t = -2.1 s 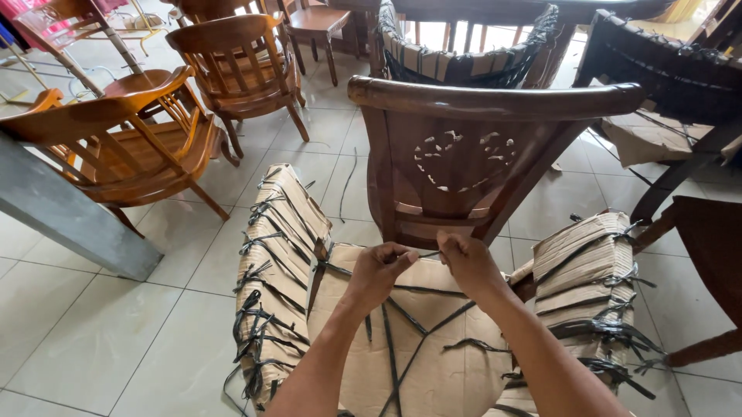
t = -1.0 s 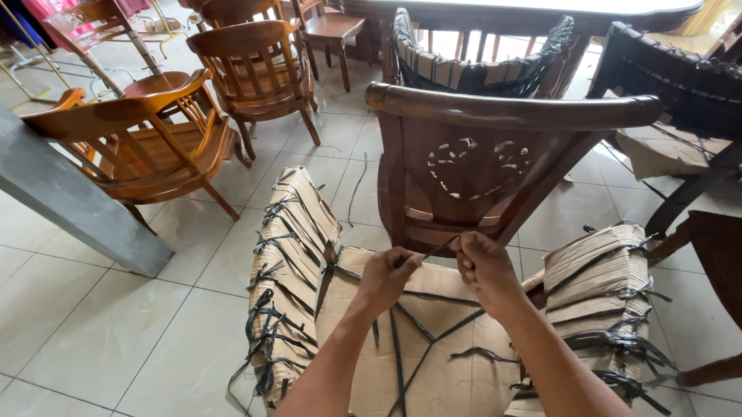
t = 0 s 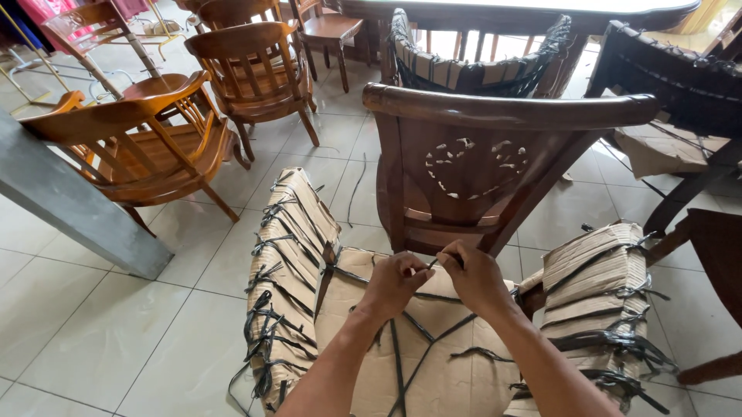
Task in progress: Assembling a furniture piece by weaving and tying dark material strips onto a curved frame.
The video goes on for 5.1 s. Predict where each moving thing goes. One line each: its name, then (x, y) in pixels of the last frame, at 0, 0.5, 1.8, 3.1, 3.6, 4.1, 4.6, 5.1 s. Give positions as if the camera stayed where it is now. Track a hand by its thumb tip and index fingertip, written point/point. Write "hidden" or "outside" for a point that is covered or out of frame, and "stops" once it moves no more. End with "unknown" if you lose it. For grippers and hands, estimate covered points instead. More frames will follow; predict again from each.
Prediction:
left hand: (427, 274)/(426, 270) (424, 272)/(424, 269) (422, 272)/(423, 267) (420, 268)/(418, 263) stops
right hand: (445, 255)/(442, 264) (451, 245)/(454, 270) (454, 250)/(455, 250) (459, 246)/(459, 250) (458, 241)/(451, 263) (460, 250)/(455, 249) (463, 239)/(461, 268) (457, 244)/(451, 256)

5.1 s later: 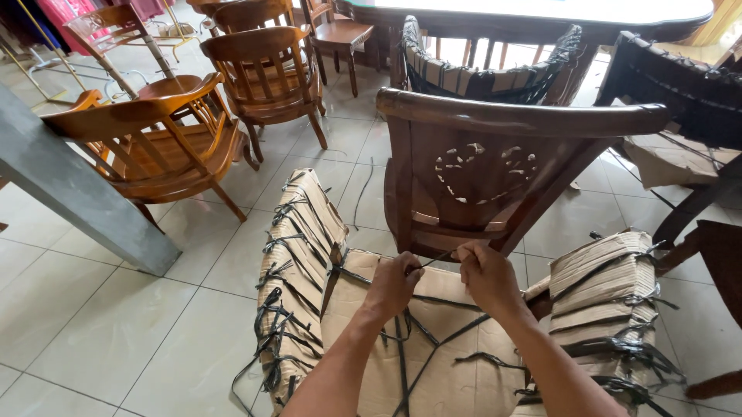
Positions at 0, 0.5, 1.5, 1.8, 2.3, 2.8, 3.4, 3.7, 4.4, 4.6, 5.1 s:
black plastic twine strip: (427, 264) (428, 267) (438, 274) stops
left hand: (421, 273)/(419, 269) (421, 274)/(421, 269) (429, 286)/(432, 283) (431, 287)/(431, 288) (435, 284)/(429, 293) (440, 280)/(428, 291) (442, 282)/(427, 293) (439, 281)/(428, 288) (434, 285)/(434, 285) stops
right hand: (464, 250)/(458, 262) (469, 248)/(463, 267) (490, 235)/(481, 260) stops

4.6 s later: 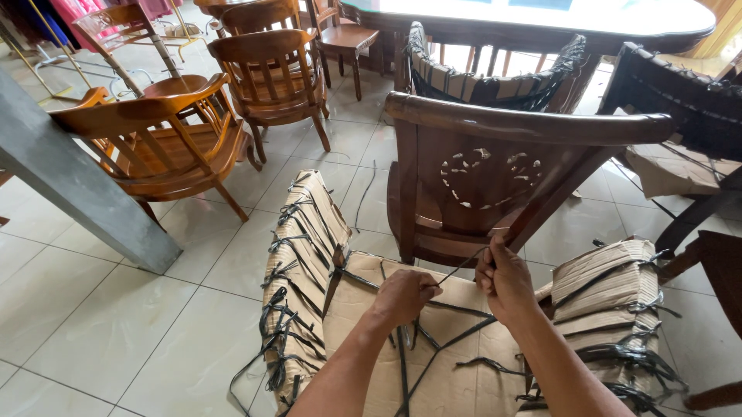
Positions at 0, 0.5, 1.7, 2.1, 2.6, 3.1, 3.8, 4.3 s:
left hand: (435, 286)/(438, 287) (434, 290)/(436, 287) (438, 294)/(431, 295) stops

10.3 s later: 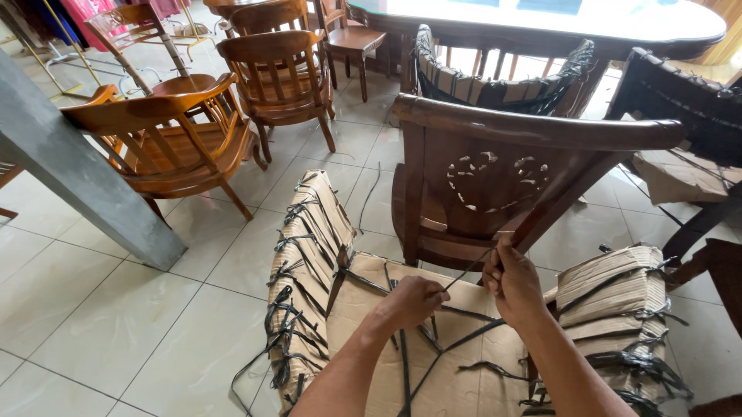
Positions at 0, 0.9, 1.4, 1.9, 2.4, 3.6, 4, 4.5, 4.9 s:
black plastic twine strip: (450, 285) (450, 288) (448, 288) (450, 286) (451, 284) (453, 301) (434, 277) (416, 288) (403, 306)
left hand: (441, 295)/(446, 296) (437, 298)/(445, 295) (438, 301)/(445, 298) (445, 298)/(447, 304) (441, 298)/(449, 299) (446, 268)/(445, 272) (414, 252)/(414, 264) (247, 271)/(254, 277) (294, 323)/(297, 329)
right hand: (509, 237)/(497, 263) (506, 238)/(495, 264) (507, 239)/(495, 265) (510, 236)/(498, 262) (504, 235)/(492, 260) (452, 271)/(443, 263) (455, 277)/(450, 282) (442, 288)/(442, 298) (377, 311)/(384, 321)

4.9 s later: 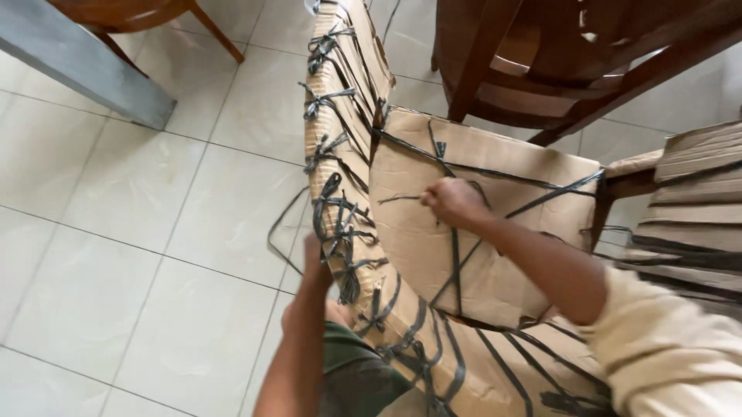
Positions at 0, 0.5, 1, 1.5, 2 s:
black plastic twine strip: (452, 195) (428, 214) (372, 209) (394, 203) (385, 175)
left hand: (323, 216)/(328, 223) (329, 217)/(333, 222) (218, 188)/(230, 186) (350, 158)/(354, 167) (389, 183)/(400, 173)
right hand: (421, 200)/(428, 210) (368, 215)/(368, 220) (401, 196)/(399, 207) (405, 184)/(405, 192) (386, 161)/(385, 163)

